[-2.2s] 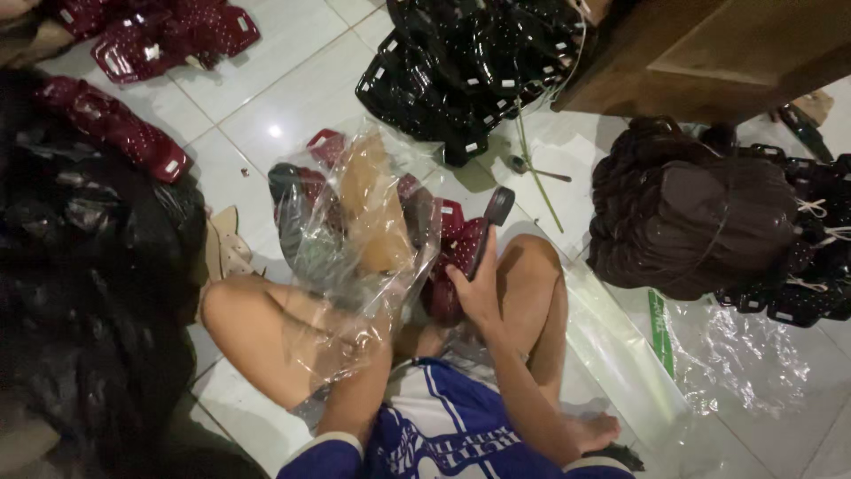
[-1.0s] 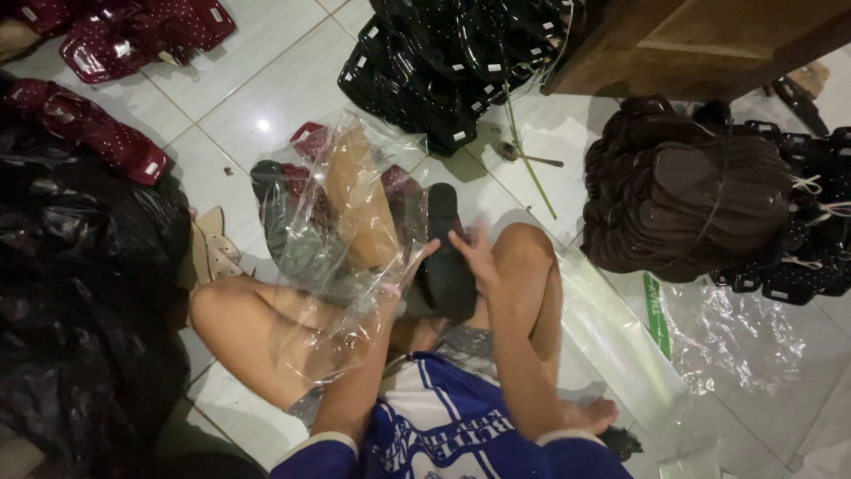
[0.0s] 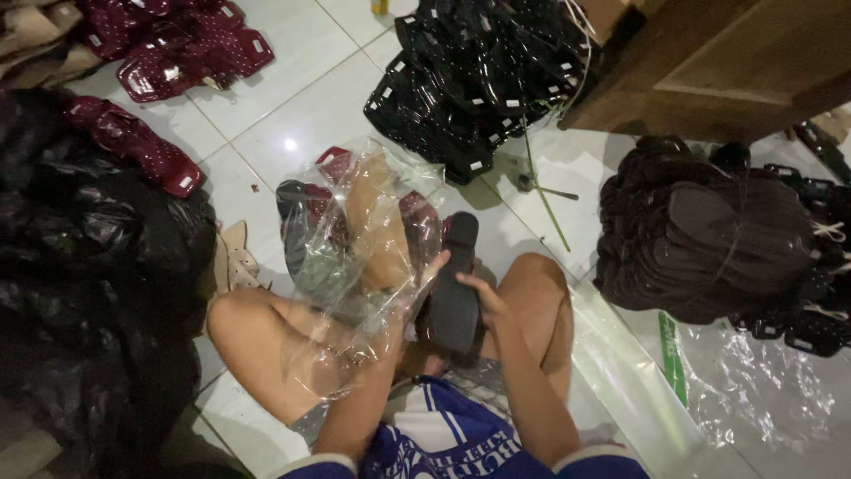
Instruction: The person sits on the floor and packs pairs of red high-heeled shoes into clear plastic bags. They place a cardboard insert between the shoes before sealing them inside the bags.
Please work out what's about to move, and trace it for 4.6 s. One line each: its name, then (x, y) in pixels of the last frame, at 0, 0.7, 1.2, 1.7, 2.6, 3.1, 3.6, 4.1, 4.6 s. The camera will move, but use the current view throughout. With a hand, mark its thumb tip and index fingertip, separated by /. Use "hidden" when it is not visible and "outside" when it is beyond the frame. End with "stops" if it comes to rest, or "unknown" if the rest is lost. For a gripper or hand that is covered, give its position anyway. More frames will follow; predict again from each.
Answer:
clear plastic bag: (356, 263) (345, 275) (298, 244) (263, 233) (306, 225) (313, 253) (313, 257) (325, 269) (304, 274)
brown cardboard insert: (376, 220) (353, 246) (307, 213) (268, 218) (324, 216) (346, 216) (342, 223) (340, 221) (317, 223)
first pair of red dotted shoes with black soles: (312, 237) (279, 254) (248, 256) (236, 257) (255, 261) (273, 245) hidden hidden hidden
second pair of red dotted shoes with black soles: (455, 286) (535, 334) (412, 292) (359, 237) (343, 222) (309, 260) (328, 265) (338, 277) (303, 273)
left hand: (448, 261)/(437, 252) (360, 351)/(350, 318) (294, 305)/(288, 243) (269, 338)/(264, 283) (291, 342)/(293, 326) (242, 298)/(194, 281) (234, 199)/(239, 180) (228, 219)/(224, 204) (226, 225)/(226, 201)
right hand: (463, 274)/(453, 271) (557, 316)/(521, 292) (437, 278)/(416, 286) (375, 216)/(355, 223) (337, 228)/(344, 205) (302, 268)/(319, 207) (313, 265)/(330, 200) (305, 227)/(314, 209) (287, 261)/(307, 209)

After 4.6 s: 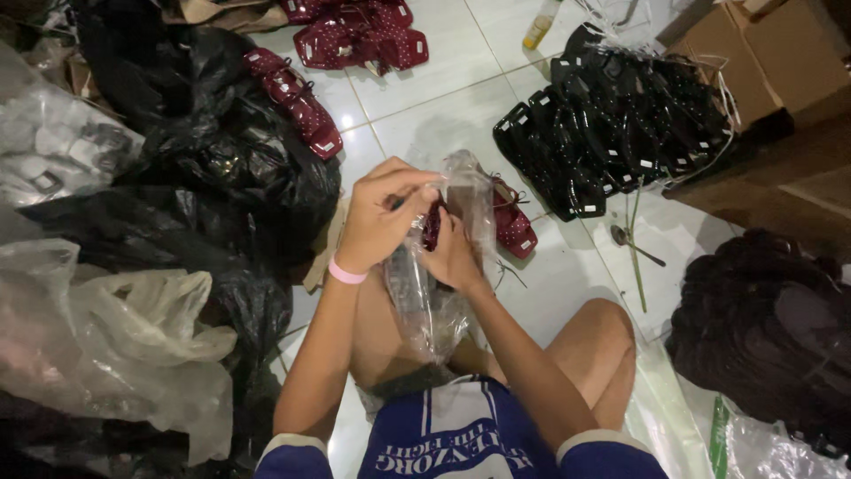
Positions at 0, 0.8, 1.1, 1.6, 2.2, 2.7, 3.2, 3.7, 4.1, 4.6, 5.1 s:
clear plastic bag: (441, 259) (442, 241) (420, 241) (428, 281) (449, 301) (461, 301) (496, 312) (496, 284) (503, 286) (483, 298) (467, 335)
brown cardboard insert: (468, 220) (464, 232) (458, 234) (484, 255) (500, 275) (495, 269) (529, 286) (530, 262) (535, 278) (514, 280) (503, 302)
second pair of red dotted shoes with black soles: (419, 259) (417, 239) (418, 239) (441, 271) (455, 297) (456, 299) (477, 315) (481, 287) (472, 279) (460, 291) (454, 315)
red polka-dot heeled shoe: (512, 226) (512, 226) (512, 226) (512, 226) (512, 226) (512, 226) (512, 226) (512, 226) (512, 226) (506, 230) (545, 275)
red polka-dot heeled shoe: (470, 179) (470, 179) (470, 179) (470, 179) (470, 179) (470, 179) (470, 179) (470, 179) (470, 179) (478, 184) (498, 184)
left hand: (428, 199)/(435, 179) (382, 207)/(389, 197) (390, 205)/(404, 208) (412, 280)/(423, 280) (439, 198)/(443, 203) (434, 187)/(436, 189) (442, 379)/(445, 320) (465, 268)/(452, 234) (480, 303)/(479, 273) (445, 305)/(418, 268) (365, 304)/(352, 284)
right hand: (411, 244)/(440, 204) (464, 244)/(469, 223) (430, 247)/(438, 224) (453, 290)/(459, 259) (455, 365)/(492, 322) (478, 339)/(511, 309) (471, 361)/(497, 325) (465, 346)/(491, 321) (550, 303)/(548, 268) (512, 239)/(506, 231) (554, 305)/(546, 285)

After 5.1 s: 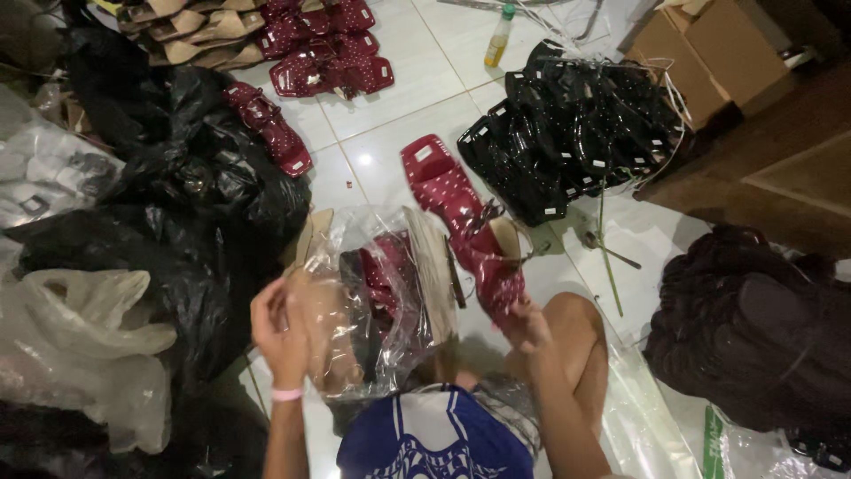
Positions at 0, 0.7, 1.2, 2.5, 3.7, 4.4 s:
clear plastic bag: (372, 295) (372, 295) (372, 295) (372, 295) (436, 280) (462, 280)
brown cardboard insert: (431, 273) (431, 273) (431, 273) (431, 273) hidden (484, 253)
second pair of red dotted shoes with black soles: (380, 293) (380, 293) (380, 293) (380, 293) hidden (422, 278)
red polka-dot heeled shoe: (495, 273) (476, 306) (542, 231) (518, 306) (534, 319) (546, 280)
red polka-dot heeled shoe: (441, 186) (398, 192) (406, 234) (471, 283) (466, 298) hidden
left hand: (305, 298)/(295, 280) (397, 221)/(401, 196) (414, 246)/(404, 211) (452, 349)/(410, 258) (408, 282)/(413, 274) (401, 259)/(385, 235)
right hand: (514, 305)/(507, 286) (472, 345)/(474, 311) (493, 297)/(537, 268) (513, 322)/(491, 289) (538, 327)/(520, 289) (548, 273)/(543, 274)

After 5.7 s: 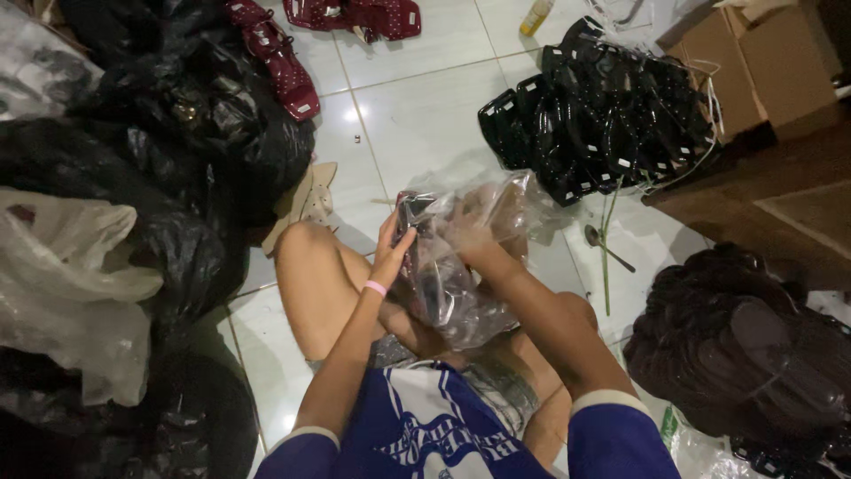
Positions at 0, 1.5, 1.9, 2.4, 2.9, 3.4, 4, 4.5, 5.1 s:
clear plastic bag: (468, 255) (473, 287) (503, 285) (517, 279) (518, 286) (506, 279) (511, 285) (524, 288) (532, 281)
brown cardboard insert: (503, 226) (450, 259) (489, 251) (488, 248) (494, 258) (494, 240) (490, 242) (509, 245) (507, 241)
second pair of red dotted shoes with black soles: (428, 259) (430, 255) (459, 246) (467, 241) (472, 247) (464, 246) (464, 253) (480, 259) (481, 256)
red polka-dot heeled shoe: hidden hidden hidden hidden (593, 327) (644, 327) (626, 322) (752, 353) (627, 388)
left hand: (412, 232)/(399, 208) (418, 219)/(425, 209) (444, 205)/(443, 199) (440, 208)/(432, 203) (459, 221)/(450, 204) (449, 212)/(451, 200) (444, 216)/(450, 205) (474, 233)/(458, 204) (473, 235)/(465, 209)
right hand: (437, 230)/(433, 212) (481, 293)/(485, 289) (498, 346)/(500, 340) (524, 356)/(525, 348) (580, 349)/(582, 334) (625, 367)/(632, 360) (632, 333)/(630, 331) (699, 369)/(718, 370) (644, 404)/(626, 378)

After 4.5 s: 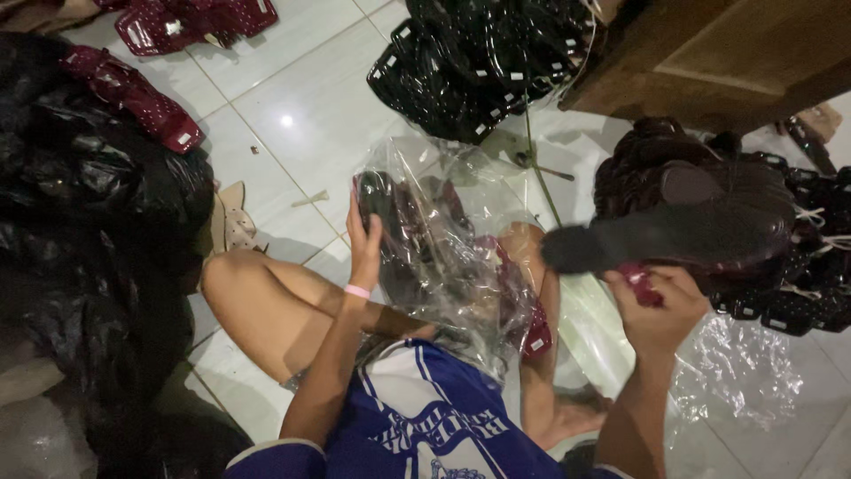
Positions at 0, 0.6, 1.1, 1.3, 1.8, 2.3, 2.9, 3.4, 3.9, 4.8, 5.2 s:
clear plastic bag: (445, 250) (452, 240) (435, 241) (451, 233) (438, 238) (439, 236) (429, 249) (421, 249) (414, 246) (415, 244) (437, 248)
brown cardboard insert: (419, 213) (416, 210) (421, 215) (417, 213) (413, 207) (411, 196) (410, 183) (428, 191) (418, 190) (421, 214) (425, 208)
second pair of red dotted shoes with black soles: (392, 237) (394, 233) (394, 236) (395, 233) (389, 231) (384, 233) (375, 253) (378, 251) (372, 255) (370, 252) (374, 240)
red polka-dot heeled shoe: (658, 242) (548, 318) (495, 269) (515, 278) (480, 275) (451, 265) (392, 236) (403, 235) (395, 234) (392, 237) (403, 238)
left hand: (376, 213)/(356, 189) (378, 216)/(365, 192) (387, 223)/(369, 197) (406, 233)/(381, 199) (411, 232)/(404, 212) (397, 232)/(389, 206) (369, 232)/(371, 228) (345, 231)/(363, 222) (320, 227)/(359, 215) (322, 221)/(347, 207) (377, 222)/(359, 205)
right hand: (617, 275)/(633, 270) (566, 329)/(545, 308) (528, 287)/(522, 277) (543, 307)/(540, 289) (519, 303)/(512, 295) (482, 285)/(472, 278) (419, 249)/(409, 236) (423, 239)/(399, 222) (402, 294)/(379, 252) (435, 369)/(424, 364) (502, 200)/(477, 190)

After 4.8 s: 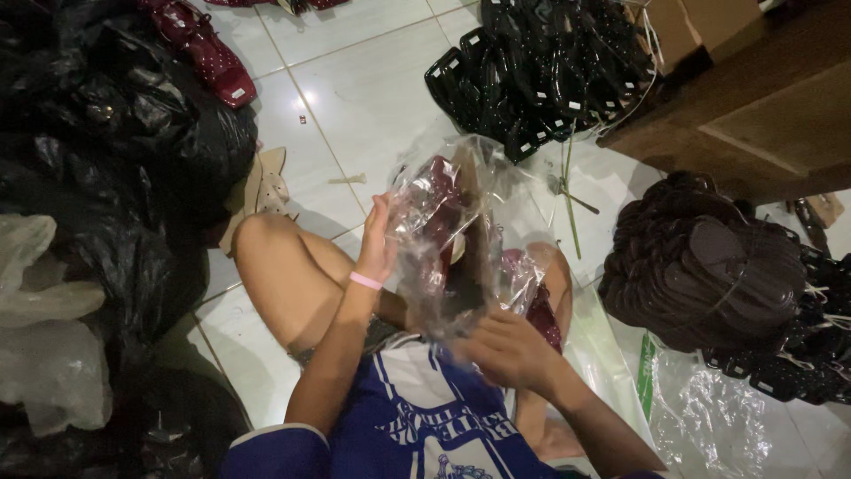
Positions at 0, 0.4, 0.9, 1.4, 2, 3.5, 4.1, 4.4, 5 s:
clear plastic bag: (465, 239) (478, 249) (476, 243) (470, 266) (474, 241) (474, 237) (467, 229) (468, 229) (478, 239)
brown cardboard insert: (469, 213) (469, 209) (477, 195) (469, 213) (473, 201) (488, 203) (493, 168) (496, 182) (480, 195)
second pair of red dotted shoes with black soles: (412, 239) (413, 229) (420, 222) (418, 228) (416, 223) (426, 216) (417, 212) (415, 213) (408, 213)
red polka-dot heeled shoe: (436, 229) (441, 233) (442, 226) (438, 231) (440, 226) (445, 234) (431, 206) (431, 221) (424, 220)
red polka-dot heeled shoe: (535, 309) (535, 309) (535, 309) (535, 309) (535, 309) (641, 331) (470, 230) stops
left hand: (375, 199)/(397, 191) (421, 212)/(406, 192) (404, 208)/(404, 188) (411, 229)/(390, 211) (421, 190)/(410, 171) (419, 191)/(436, 178) (410, 201)/(411, 184) (411, 205)/(410, 198) (455, 304)/(415, 245)
right hand: (468, 362)/(463, 354) (560, 214)/(532, 202) (478, 226)/(459, 206) (468, 223)/(455, 204) (460, 192)/(451, 174) (665, 351)/(610, 292) (459, 211)/(452, 171) (457, 256)/(496, 202) (449, 256)/(493, 198)

